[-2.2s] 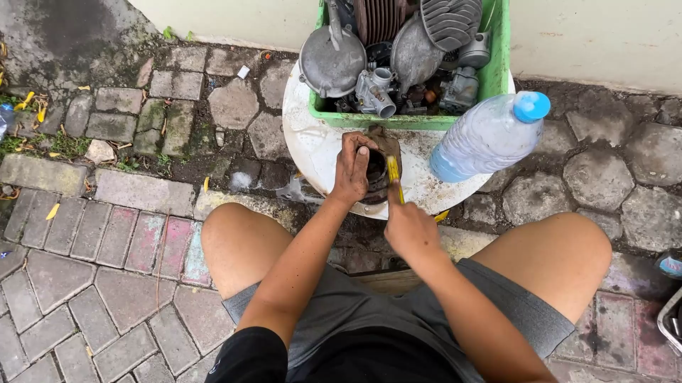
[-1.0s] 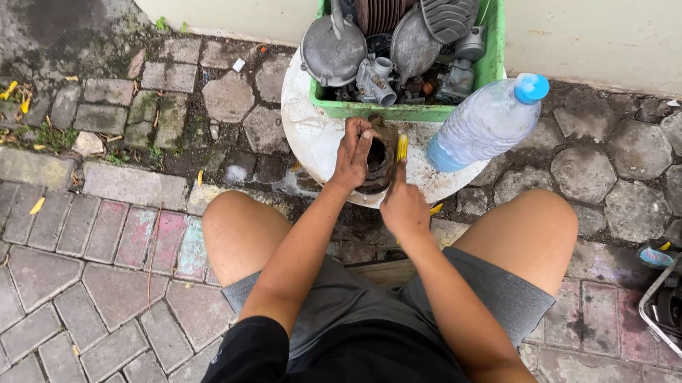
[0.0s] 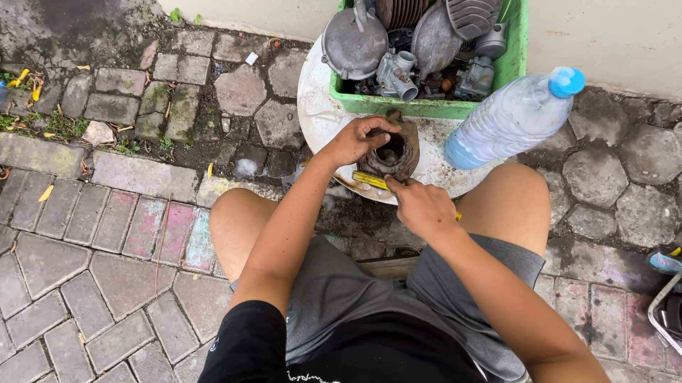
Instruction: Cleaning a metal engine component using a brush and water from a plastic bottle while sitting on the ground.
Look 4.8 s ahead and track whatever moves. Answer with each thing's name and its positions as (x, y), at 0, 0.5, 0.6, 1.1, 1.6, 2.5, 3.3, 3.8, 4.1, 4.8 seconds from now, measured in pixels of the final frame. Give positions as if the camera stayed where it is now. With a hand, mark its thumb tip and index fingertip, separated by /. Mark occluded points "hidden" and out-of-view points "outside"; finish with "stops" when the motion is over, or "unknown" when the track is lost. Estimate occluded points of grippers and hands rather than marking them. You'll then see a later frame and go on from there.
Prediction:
yellow wire brush: (399, 189) (422, 178) (423, 175) (401, 180) (430, 191) (420, 171) (417, 189) (429, 189) (435, 165) (372, 157)
plastic bottle with blue cap: (509, 121) (509, 121) (509, 121) (509, 121) (509, 121) (509, 121) (509, 121) (509, 121) (509, 121) (490, 120)
left hand: (389, 134)/(399, 130) (388, 135)/(398, 129) (388, 132)/(401, 128) (386, 133)/(402, 127) (388, 134)/(402, 127) (391, 122)/(404, 124) (420, 156)/(414, 132) (423, 140)/(407, 129) (432, 143)/(439, 146) (369, 116)/(378, 128)
right hand: (406, 195)/(389, 182) (426, 177)/(427, 170) (424, 173)/(429, 170) (397, 181)/(401, 173) (425, 195)/(434, 195) (418, 193)/(424, 173) (410, 221)/(421, 193) (425, 214)/(433, 186) (434, 196)/(440, 155) (485, 124)/(537, 74)

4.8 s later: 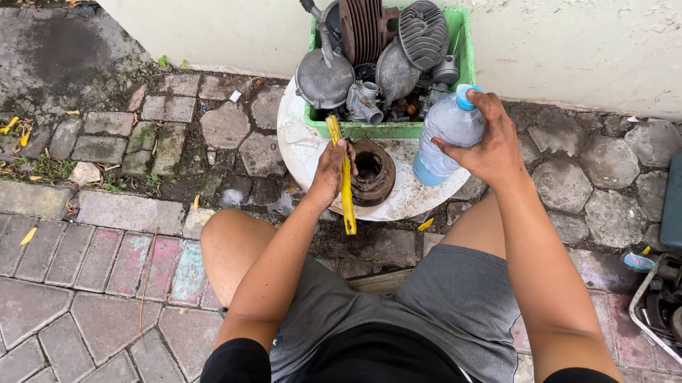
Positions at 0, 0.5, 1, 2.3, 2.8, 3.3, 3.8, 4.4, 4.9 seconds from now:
yellow wire brush: (345, 176) (315, 182) (305, 168) (339, 191) (364, 202) (428, 218) (438, 268) stops
plastic bottle with blue cap: (448, 136) (476, 75) (429, 137) (415, 138) (413, 149) (457, 184) (454, 217) stops
left hand: (339, 138)/(348, 149) (318, 140)/(321, 133) (294, 126)/(327, 134) (367, 205)/(366, 162) (396, 207)/(370, 198) (469, 217)/(445, 196) (471, 233)/(453, 217) (469, 231)/(450, 215) (467, 231)/(448, 214)
right hand: (438, 138)/(471, 94) (549, 48)/outside (462, 117)/(550, 73) (415, 129)/(472, 66) (410, 161)/(426, 114) (460, 206)/(451, 169) (453, 225)/(450, 208) (447, 226)/(451, 211) (443, 225)/(451, 212)

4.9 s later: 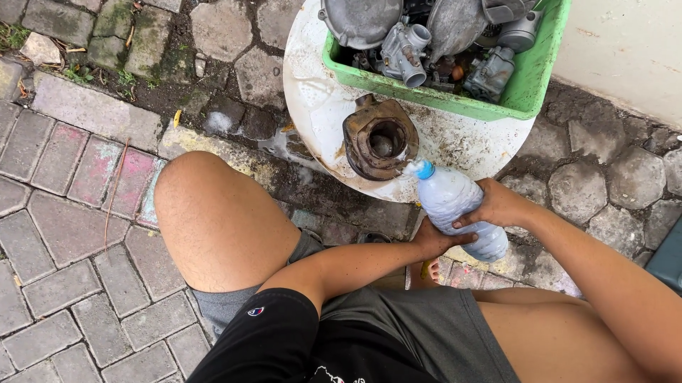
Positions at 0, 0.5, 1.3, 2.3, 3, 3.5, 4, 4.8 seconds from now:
yellow wire brush: (425, 266) (422, 265) (421, 265) hidden (419, 253) hidden hidden (415, 257)
left hand: (477, 239)/(459, 209) (475, 238)/(453, 206) (473, 242)/(455, 206) (470, 238)/(460, 208) (469, 224)/(455, 194) (473, 230)/(454, 199) stops
right hand: (453, 226)/(465, 212) (449, 228)/(464, 214) (446, 228)/(462, 216) (446, 225)/(462, 215) (440, 213)/(447, 171) (432, 207)/(441, 182) (427, 206)/(436, 181) (432, 199)/(442, 181)

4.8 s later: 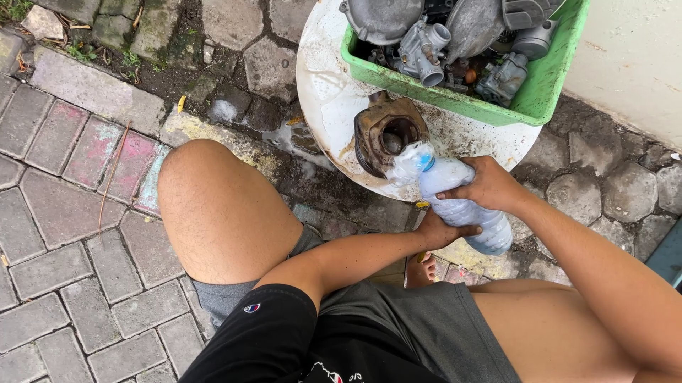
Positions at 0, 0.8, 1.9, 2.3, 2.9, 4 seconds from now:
yellow wire brush: (422, 255) (433, 251) (464, 237) (465, 242) (455, 259) (440, 217)
plastic bottle with blue cap: (466, 203) (477, 197) (490, 168) (490, 176) (484, 202) (472, 171)
left hand: (485, 229)/(461, 195) (498, 222)/(469, 191) (514, 189)/(493, 187) (513, 196)/(490, 194) (507, 222)/(492, 201) (490, 215)/(466, 186)
right hand: (442, 199)/(452, 181) (449, 186)/(463, 173) (456, 156)/(471, 141) (453, 165)/(467, 150) (452, 194)/(463, 178) (482, 242)/(482, 203)

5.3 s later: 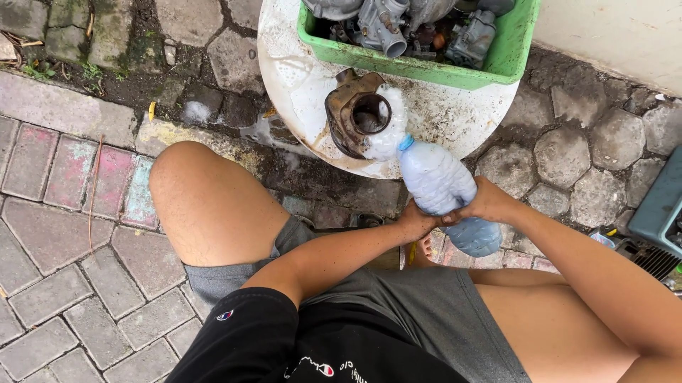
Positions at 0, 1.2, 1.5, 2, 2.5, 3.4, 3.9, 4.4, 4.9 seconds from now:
yellow wire brush: (411, 245) (405, 251) (405, 250) (411, 241) (418, 225) (433, 201) (436, 191) (441, 216) (435, 226)
plastic bottle with blue cap: (451, 196) (446, 200) (442, 198) (444, 185) (457, 165) (461, 137) (458, 125) (460, 150) (455, 168)
left hand: (464, 215)/(441, 194) (463, 224)/(442, 200) (464, 220)/(442, 195) (466, 207)/(443, 181) (466, 195)/(452, 163) (480, 161)/(467, 131) (474, 154)/(481, 129) (488, 174)/(485, 159) (478, 201)/(473, 183)
right hand: (435, 221)/(449, 204) (414, 196)/(431, 173) (407, 193)/(424, 173) (405, 183)/(420, 162) (413, 162)/(435, 143) (402, 133)/(427, 114) (399, 121)/(424, 100) (399, 151)/(422, 130) (398, 167)/(418, 145)

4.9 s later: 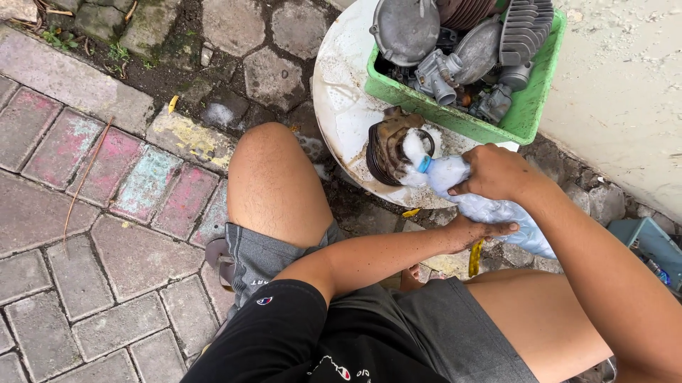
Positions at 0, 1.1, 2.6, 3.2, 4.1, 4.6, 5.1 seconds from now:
yellow wire brush: (476, 250) (479, 223) (538, 137) (458, 124) (471, 153) (464, 153) (473, 157)
plastic bottle with blue cap: (490, 204) (557, 140) (572, 122) stops
left hand: (522, 231)/(512, 217) (501, 237)/(469, 238) (540, 157)/(527, 110) (433, 143)/(431, 104) (423, 138)/(428, 102) (401, 127)/(415, 99) (402, 123)/(414, 104)
right hand: (452, 194)/(468, 179) (585, 143)/(607, 128) (542, 163)/(540, 146) (464, 131)/(455, 125) (492, 173)/(473, 150) (483, 158)/(456, 149) (483, 162)/(464, 158)

